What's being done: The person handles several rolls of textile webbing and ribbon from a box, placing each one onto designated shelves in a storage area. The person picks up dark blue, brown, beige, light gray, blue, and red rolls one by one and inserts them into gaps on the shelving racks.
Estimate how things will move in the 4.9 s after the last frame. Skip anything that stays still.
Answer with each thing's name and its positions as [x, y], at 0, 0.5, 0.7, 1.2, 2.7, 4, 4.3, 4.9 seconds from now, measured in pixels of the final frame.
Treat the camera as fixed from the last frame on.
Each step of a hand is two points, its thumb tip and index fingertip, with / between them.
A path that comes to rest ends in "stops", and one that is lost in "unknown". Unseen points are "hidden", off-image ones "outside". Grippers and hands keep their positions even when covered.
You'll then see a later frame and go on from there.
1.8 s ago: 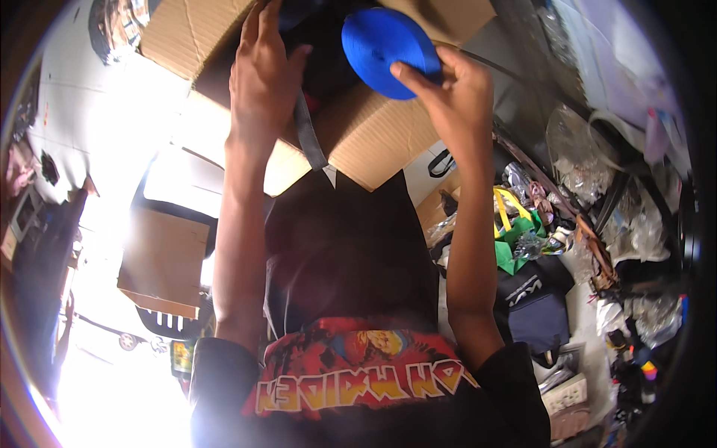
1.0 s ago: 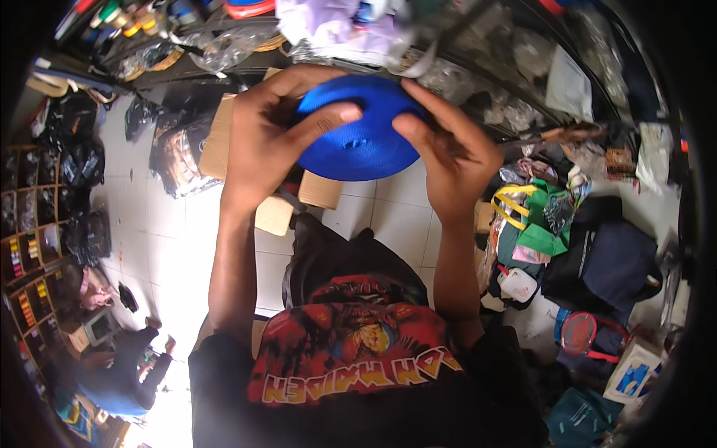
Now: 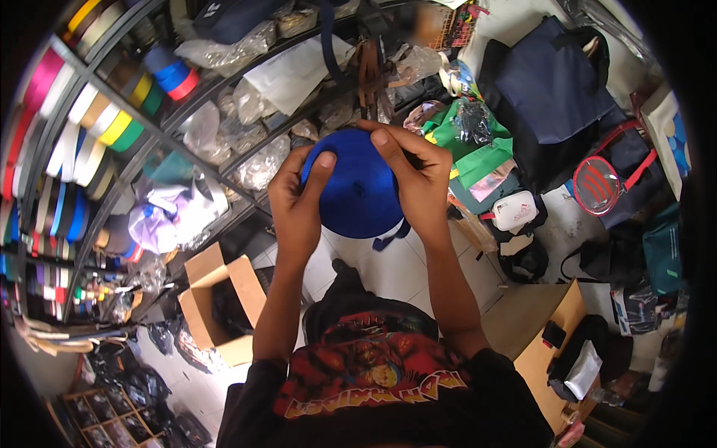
blue webbing roll: [357, 185] [335, 84] [340, 66] [360, 37] outside outside outside outside
left hand: [326, 153]/[331, 152] [304, 63]/[317, 76] [316, 47]/[327, 62] [332, 23]/[343, 34] outside outside outside [423, 27]/[420, 33]
right hand: [376, 135]/[364, 124] [362, 51]/[358, 49] [361, 39]/[359, 37] [379, 15]/[379, 12] outside outside outside outside

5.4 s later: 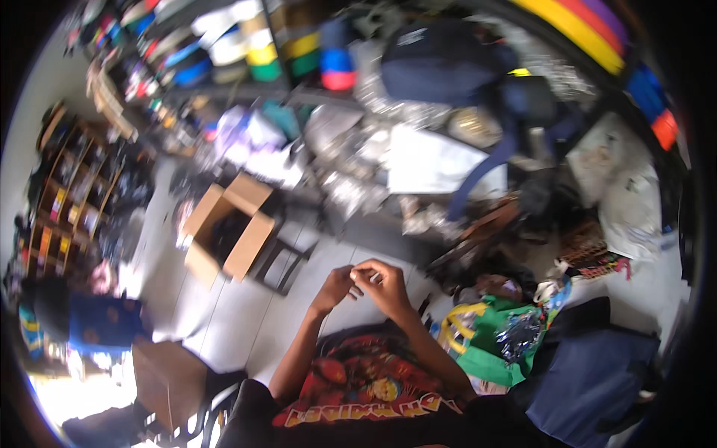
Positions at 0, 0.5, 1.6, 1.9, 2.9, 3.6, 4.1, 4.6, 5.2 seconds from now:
red webbing roll: hidden hidden [266, 294] [266, 294] hidden [227, 258] [195, 248] [225, 301] [285, 372]
left hand: [359, 275]/[366, 273] [253, 302]/[261, 305] [249, 285]/[256, 282] [251, 284]/[255, 285] [251, 281]/[259, 280] [223, 254]/[230, 253] [188, 246]/[203, 239] [211, 290]/[221, 290] [264, 368]/[277, 355]
right hand: [355, 273]/[355, 271] [293, 304]/[296, 301] [262, 288]/[280, 283] [264, 292]/[276, 285] [248, 283]/[258, 275] [230, 259]/[245, 253] [198, 254]/[204, 244] [229, 317]/[239, 309] [260, 377]/[300, 392]

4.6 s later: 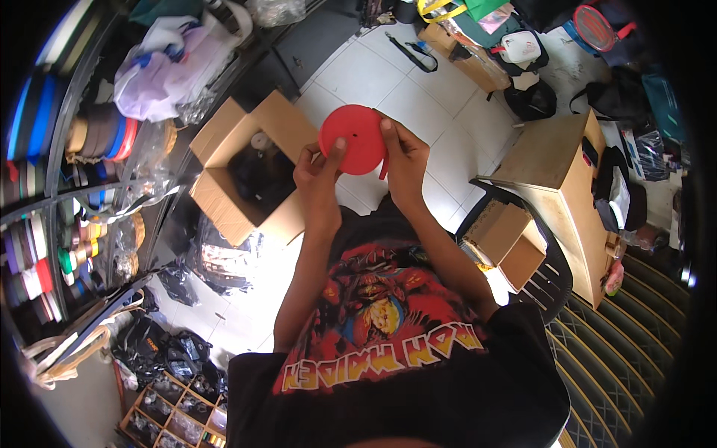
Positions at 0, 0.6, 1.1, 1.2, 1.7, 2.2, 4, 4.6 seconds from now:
red webbing roll: [353, 139] [466, 85] [460, 22] outside outside hidden hidden hidden
left hand: [337, 139]/[335, 141] [466, 88]/[444, 85] [466, 22]/[443, 29] outside/[428, 1] outside unknown
right hand: [385, 120]/[373, 115] [473, 109]/[494, 74] [458, 36]/[491, 14] [441, 4]/outside outside unknown

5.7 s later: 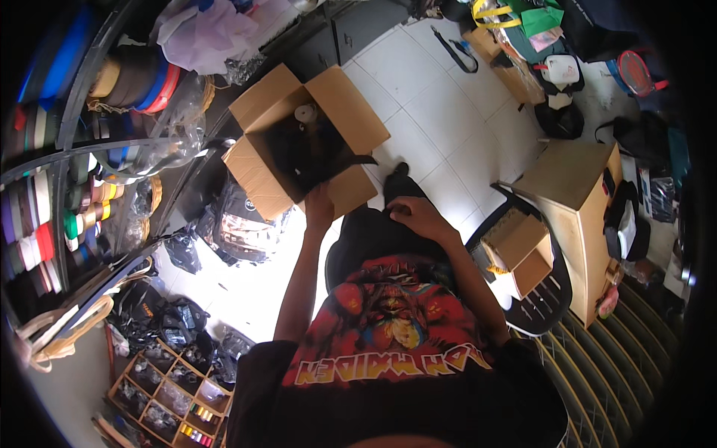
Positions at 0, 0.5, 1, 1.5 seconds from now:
left hand: [328, 198]/[327, 184] [311, 180]/[307, 173] [303, 143]/[287, 127] [314, 156]/[302, 133]
right hand: [395, 216]/[393, 208] [352, 207]/[354, 201] [326, 184]/[326, 176] [333, 184]/[363, 174]

